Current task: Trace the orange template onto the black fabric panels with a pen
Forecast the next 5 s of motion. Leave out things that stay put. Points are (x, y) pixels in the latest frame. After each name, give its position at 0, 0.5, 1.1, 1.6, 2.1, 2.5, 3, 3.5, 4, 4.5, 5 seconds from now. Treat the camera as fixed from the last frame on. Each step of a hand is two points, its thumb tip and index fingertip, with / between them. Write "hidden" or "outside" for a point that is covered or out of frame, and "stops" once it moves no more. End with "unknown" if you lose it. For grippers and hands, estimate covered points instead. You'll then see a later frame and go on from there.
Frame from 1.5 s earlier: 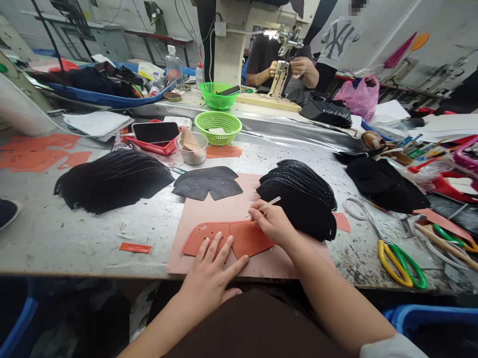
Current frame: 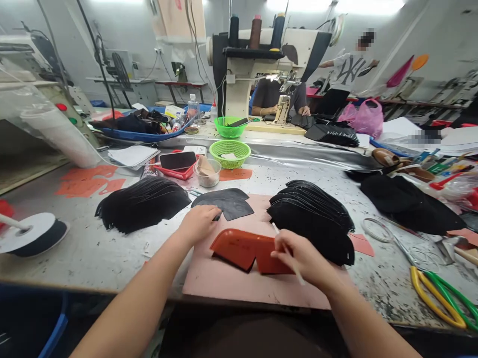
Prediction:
orange template: (252, 251) (332, 208) (244, 255) (244, 252) (242, 253) (243, 251) (243, 251) (240, 254) (238, 258) (244, 257) (348, 210)
white pen: (288, 254) (381, 240) (277, 254) (283, 266) (284, 267) (301, 234) (281, 224) (280, 232) (279, 240) (278, 249) (406, 243)
black fabric panel: (224, 207) (230, 222) hidden hidden hidden hidden hidden hidden hidden hidden hidden
left hand: (215, 220)/(221, 216) (220, 235)/(222, 241) (227, 271)/(232, 258) (232, 272)/(233, 257) (258, 315)/(262, 273) (258, 310)/(260, 269) (261, 310)/(259, 268) (260, 313)/(260, 268) (262, 314)/(260, 270) (224, 235)/(228, 224) (214, 205)/(214, 207)
right hand: (278, 249)/(284, 250) (356, 217)/(356, 218) (266, 262)/(262, 248) (271, 264)/(268, 258) (271, 265)/(268, 261) (280, 233)/(274, 238) (269, 228)/(270, 235) (219, 240)/(218, 245) (215, 242)/(216, 249) (268, 259)/(270, 250) (383, 224)/(384, 226)

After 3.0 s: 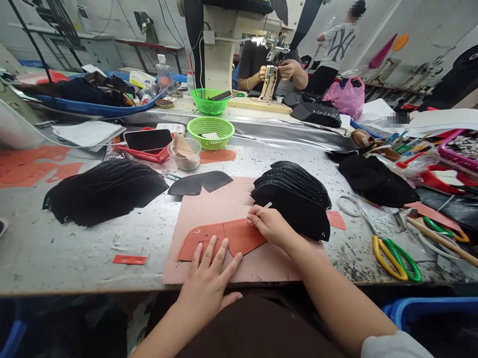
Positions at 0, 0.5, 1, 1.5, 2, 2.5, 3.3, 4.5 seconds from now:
orange template: (225, 239) (222, 242) (220, 246) (225, 245) (328, 192) (223, 241) (227, 244) (227, 240)
white pen: (263, 209) (262, 217) (261, 225) (260, 234) (377, 221) (258, 229) (268, 251) (286, 219)
black fabric panel: (201, 182) (201, 182) (201, 182) (201, 182) (201, 184) (227, 260) hidden hidden
left hand: (243, 293)/(241, 254) (242, 296)/(241, 255) (243, 297)/(242, 256) (204, 224)/(208, 212) (193, 193)/(193, 195) (222, 274)/(231, 268) (201, 259)/(204, 249) (247, 295)/(246, 257)
right hand: (251, 214)/(252, 221) (197, 231)/(197, 236) (193, 233)/(194, 239) (249, 244)/(252, 236) (359, 205)/(358, 206) (251, 226)/(251, 226) (254, 253)/(252, 247) (267, 219)/(262, 226)

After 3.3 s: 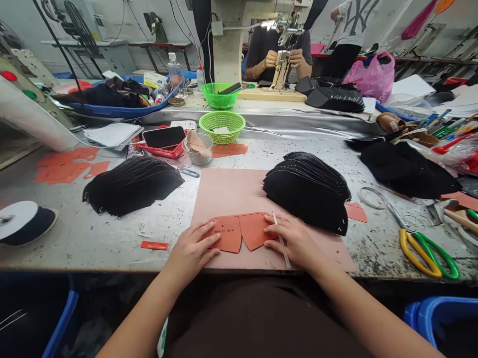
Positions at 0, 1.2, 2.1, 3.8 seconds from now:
orange template: (240, 232) (240, 229) (238, 231) (374, 180)
white pen: (281, 240) (299, 208) (266, 198) (410, 220)
left hand: (216, 245)/(219, 236) (260, 279)/(259, 245) (260, 279)/(259, 244) unknown
right hand: (267, 241)/(265, 235) (280, 208)/(275, 216) (247, 205)/(247, 211) (400, 192)/(391, 195)

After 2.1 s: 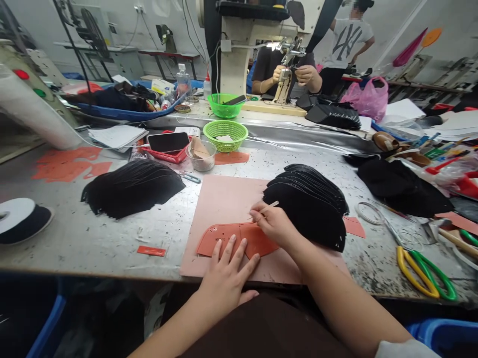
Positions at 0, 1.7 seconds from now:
orange template: (238, 240) (373, 196)
white pen: (267, 208) (408, 237)
right hand: (249, 214)/(248, 219) (398, 209)/(389, 212)

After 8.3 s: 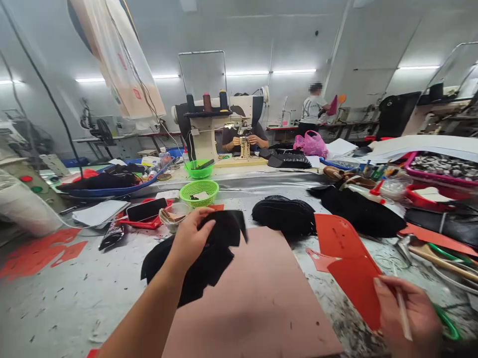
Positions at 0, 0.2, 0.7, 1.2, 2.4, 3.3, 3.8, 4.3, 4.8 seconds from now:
orange template: (351, 264) (324, 258) (265, 311) (269, 312) (267, 310) (269, 313) (268, 319) (282, 216) (279, 268)
white pen: (402, 306) (384, 298) (303, 303) (324, 337) (300, 287) (299, 296) (299, 301) (304, 219) (316, 264)
black fabric panel: (221, 228) (267, 310) (267, 340) hidden hidden hidden hidden hidden hidden
black fabric panel: hidden hidden hidden hidden hidden hidden hidden (199, 267) (253, 312)
left hand: (212, 221)/(212, 214) (235, 289)/(234, 271) (240, 331)/(247, 312) (245, 329)/(249, 313) outside/(285, 333) outside/(285, 331) (232, 305)/(236, 284) (193, 291)/(205, 286) (248, 345)/(258, 337)
right hand: (374, 278)/(380, 280) (348, 266)/(353, 266) (290, 308)/(284, 294) (305, 330)/(300, 318) (298, 278)/(299, 290) (237, 291)/(236, 300) (286, 314)/(289, 301) (297, 218)/(297, 218) (296, 263)/(299, 260)

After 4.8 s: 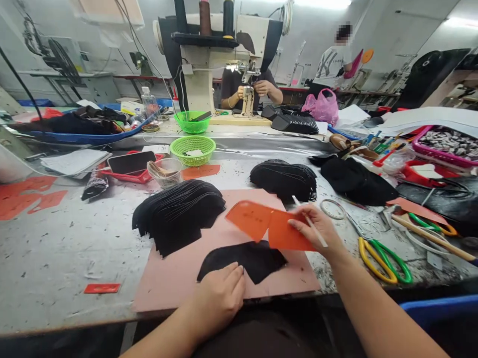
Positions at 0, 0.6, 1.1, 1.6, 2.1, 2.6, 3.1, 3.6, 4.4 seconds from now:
orange template: (270, 225) (245, 261) (239, 260) (242, 259) (241, 259) (241, 261) (241, 263) (242, 263) (263, 191)
white pen: (309, 222) (287, 266) (286, 268) (288, 244) (275, 238) hidden hidden hidden (294, 196)
black fabric panel: (243, 260) hidden hidden hidden hidden hidden hidden hidden (256, 199)
left hand: (237, 285)/(246, 278) (227, 280)/(231, 266) (258, 316)/(259, 276) (255, 313)/(262, 277) (254, 312)/(262, 276) (258, 312)/(263, 278) (255, 301)/(265, 277) (261, 321)/(265, 281) (184, 239)/(192, 229)
right hand: (289, 221)/(292, 218) (273, 271)/(269, 259) (273, 270)/(269, 263) (286, 234)/(282, 243) (273, 231)/(272, 239) (217, 247)/(217, 256) (212, 251)/(213, 260) (211, 250)/(212, 260) (280, 199)/(286, 201)

